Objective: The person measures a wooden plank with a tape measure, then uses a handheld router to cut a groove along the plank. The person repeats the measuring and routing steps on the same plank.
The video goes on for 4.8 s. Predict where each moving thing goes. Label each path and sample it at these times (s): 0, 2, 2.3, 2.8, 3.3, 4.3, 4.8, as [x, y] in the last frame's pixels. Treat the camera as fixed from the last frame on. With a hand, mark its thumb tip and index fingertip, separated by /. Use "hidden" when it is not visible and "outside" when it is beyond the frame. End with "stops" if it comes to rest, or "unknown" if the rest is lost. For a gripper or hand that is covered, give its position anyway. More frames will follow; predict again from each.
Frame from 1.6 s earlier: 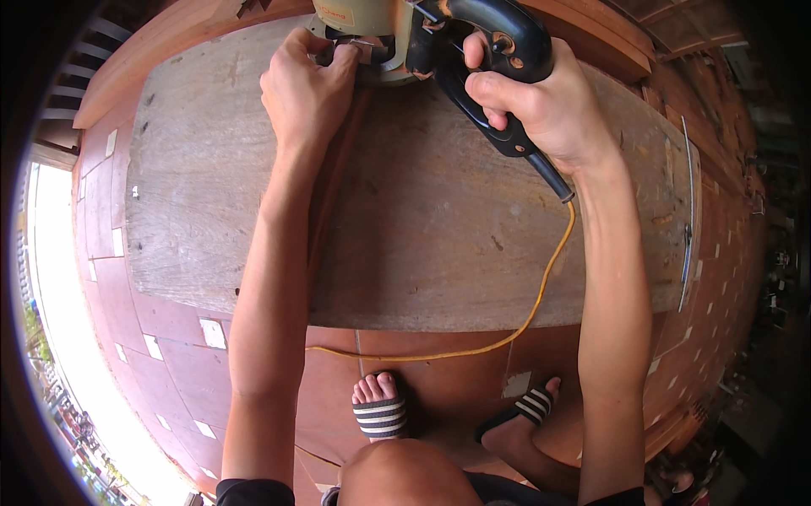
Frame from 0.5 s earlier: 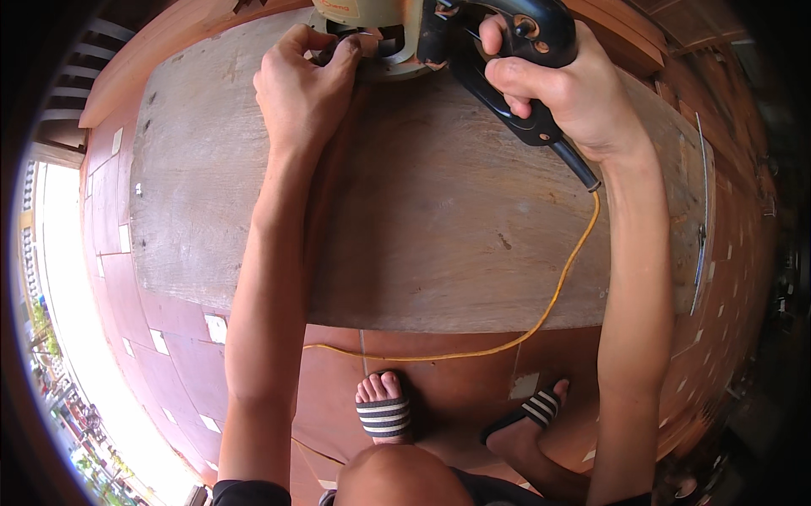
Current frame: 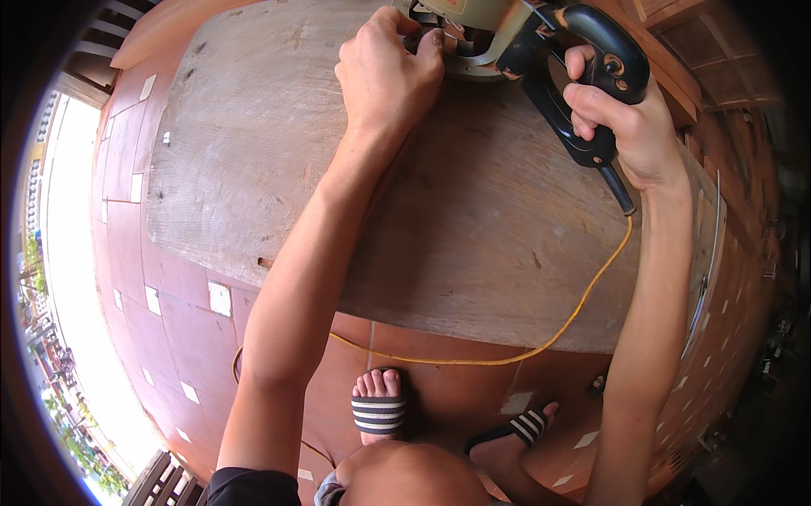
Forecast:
handheld electric router: [494, 25] [482, 43] [492, 38] [483, 19] [482, 29] [531, 3] [523, 4]
left hand: [440, 33]/[405, 34] [438, 47]/[404, 53] [443, 46]/[408, 48] [425, 42]/[395, 46] [429, 44]/[398, 49] [486, 55]/[456, 43] [473, 50]/[444, 43]
right hand: [568, 90]/[566, 71] [562, 121]/[563, 108] [582, 116]/[585, 101] [585, 109]/[581, 98] [582, 113]/[584, 103] [620, 78]/[622, 64] [611, 87]/[606, 64]

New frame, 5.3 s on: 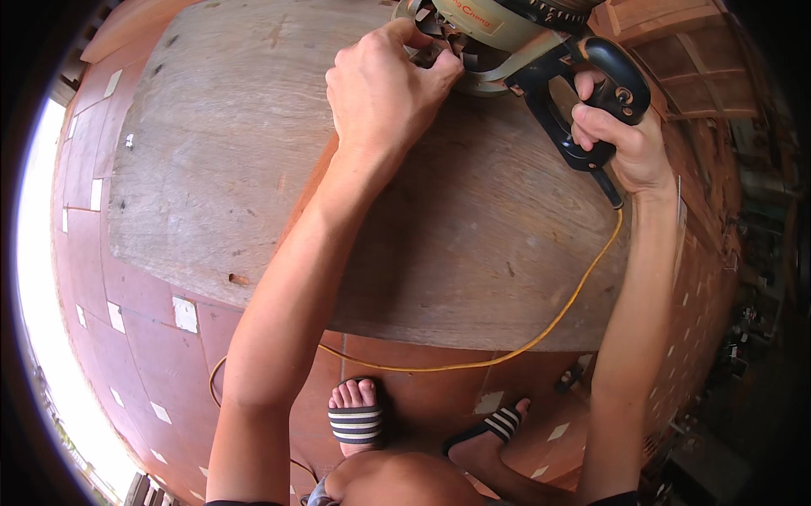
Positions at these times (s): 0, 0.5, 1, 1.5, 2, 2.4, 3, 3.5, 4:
handheld electric router: [507, 28] [502, 34] [520, 29] [512, 27] [497, 33] [526, 34] [532, 30] [504, 23] [488, 20]
left hand: [456, 53]/[418, 50] [455, 47]/[409, 46] [457, 57]/[422, 50] [444, 51]/[416, 43] [449, 45]/[405, 38] [464, 69]/[431, 54] [477, 73]/[437, 55] [464, 66]/[428, 53] [446, 51]/[411, 49]
right hand: [579, 109]/[580, 92] [566, 114]/[566, 93] [589, 114]/[584, 84] [578, 113]/[574, 83] [561, 117]/[561, 94] [601, 114]/[598, 89] [601, 103]/[603, 86] [588, 104]/[588, 87] [572, 112]/[561, 82]

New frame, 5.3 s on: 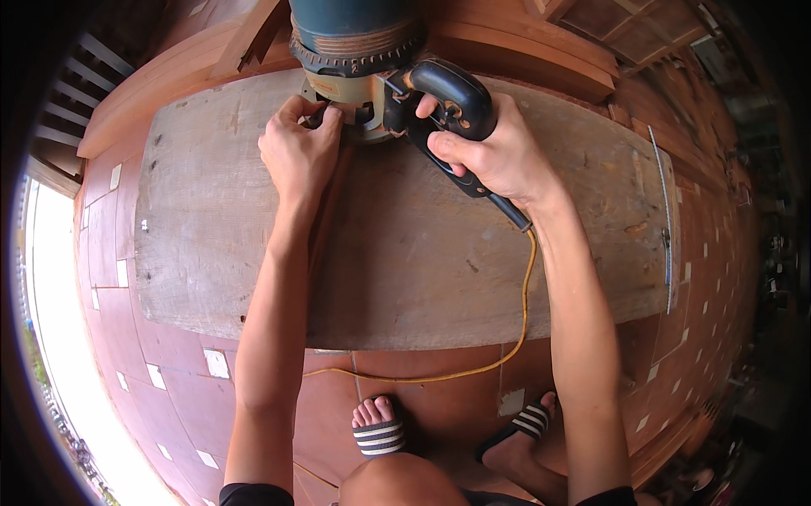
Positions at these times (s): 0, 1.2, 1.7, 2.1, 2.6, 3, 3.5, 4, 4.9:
handheld electric router: [367, 76] [602, 144] [599, 167] [593, 177] stops
curved wooden plank with mortise: [335, 177] [335, 177] [344, 107] [319, 179] [316, 237] [323, 234] [312, 217] [309, 216] [325, 236]
tape measure strip: [667, 221] [667, 221] [667, 221] [667, 221] [667, 221] [667, 221] [661, 209] [656, 194] hidden
left hand: [333, 106]/[317, 109] [288, 102]/[298, 97] [330, 176]/[274, 153] [315, 321]/[277, 309] [317, 393]/[319, 369] [324, 364]/[293, 329] [326, 253]/[292, 221] [288, 251]/[284, 230] [338, 383]/[319, 360]
right hand: [435, 141]/[425, 122] [642, 180]/[639, 175] [630, 221]/[618, 212] [605, 250]/[590, 244] [619, 250]/[601, 250] [644, 260]/[633, 256] [662, 275]/[664, 275] [659, 261]/[663, 255] [786, 284]/[784, 266]

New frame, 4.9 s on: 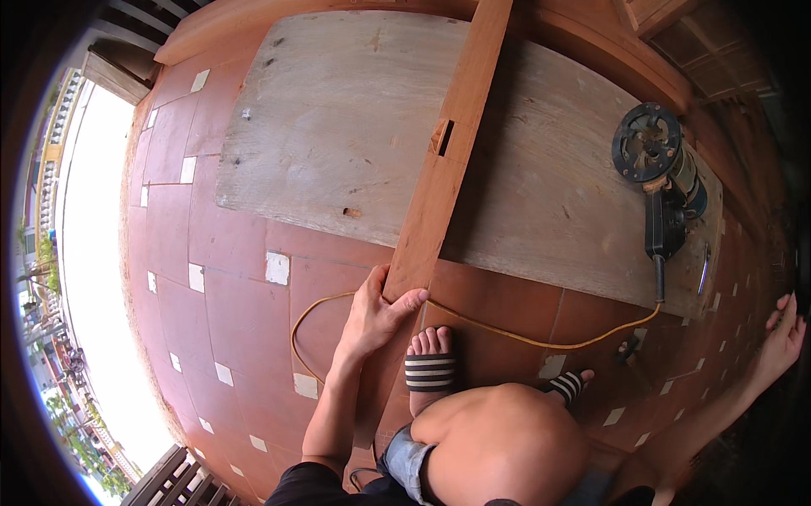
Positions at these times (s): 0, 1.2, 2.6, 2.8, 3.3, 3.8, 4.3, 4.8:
curved wooden plank with mortise: [444, 158] [451, 203] stops
tape measure strip: hidden [351, 167] [353, 182] [354, 182] [354, 183] [354, 183] [409, 101] [357, 141]
left hand: [429, 292]/[404, 274] [425, 347]/[405, 327] stops
right hand: [796, 298]/[796, 285] [463, 199]/[459, 194] [457, 203]/[455, 200] unknown

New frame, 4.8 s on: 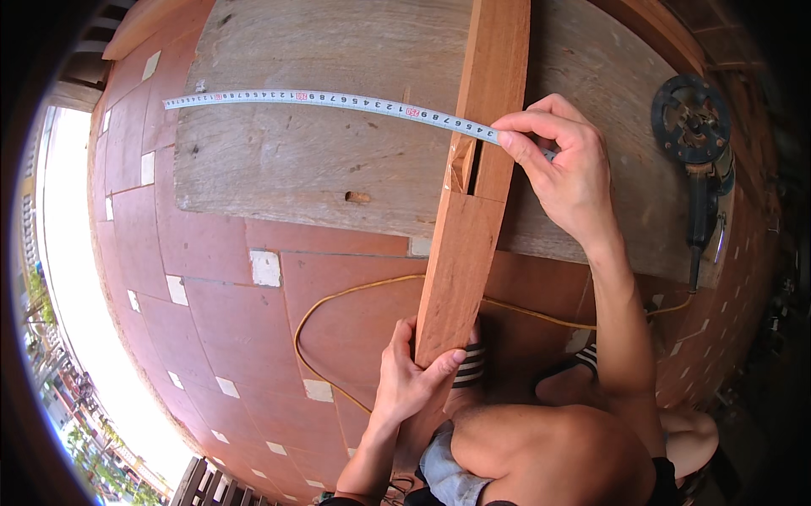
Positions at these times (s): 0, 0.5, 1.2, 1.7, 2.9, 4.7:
curved wooden plank with mortise: [478, 175] [476, 176] [477, 178] [477, 177] [516, 14] [389, 132]
tape measure strip: [352, 101] [351, 108] [350, 112] [349, 112] hidden [717, 183]
left hand: [467, 354]/[432, 328] [468, 354]/[432, 328] [468, 355]/[431, 330] [468, 354]/[430, 329] [472, 235]/[430, 204] [374, 441]/[354, 429]
right hand: [505, 134]/[501, 125] [504, 131]/[500, 125] [501, 131]/[501, 125] [503, 130]/[501, 126] [794, 211]/[792, 199] [721, 242]/[721, 239]

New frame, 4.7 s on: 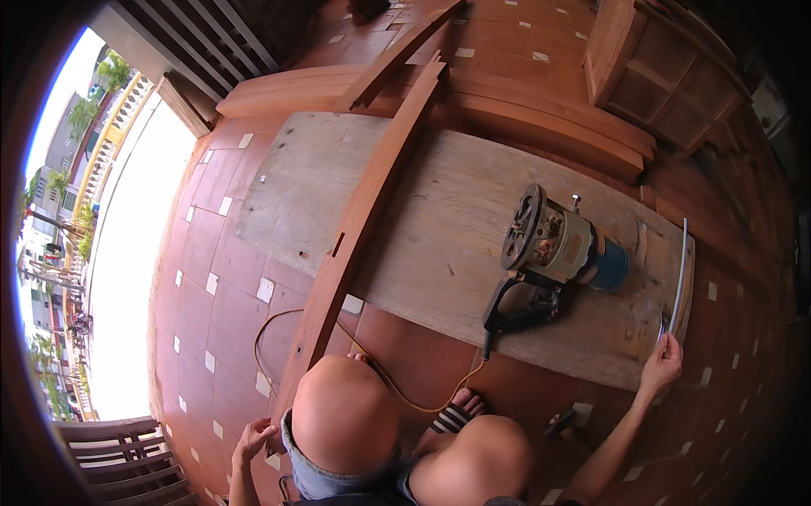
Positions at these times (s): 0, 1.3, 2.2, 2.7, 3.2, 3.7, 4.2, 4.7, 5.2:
curved wooden plank with mortise: [348, 234] [380, 182] [388, 178] [418, 92] [448, 47] [432, 46] stops
curved wooden plank: [399, 51] [399, 51] [399, 51] [399, 51] [399, 51] [398, 43] [349, 108] [324, 151] [332, 136]
tape measure strip: [681, 278] [679, 269] [670, 302] stops
left hand: [277, 427]/[274, 421] [289, 348]/[264, 342] [308, 356]/[287, 350] [366, 216]/[342, 214] [428, 102]/[402, 101] [372, 98]/[352, 101] [300, 238]/[281, 234] [323, 193]/[299, 187] [329, 189]/[313, 183]
right hand: [667, 338]/[671, 335] [658, 307]/[661, 299] [618, 313]/[623, 305] [625, 334]/[632, 326] [614, 400]/[621, 394] [607, 381]/[614, 375] [576, 357]/[583, 349] [588, 344]/[597, 334] [584, 330]/[594, 314]

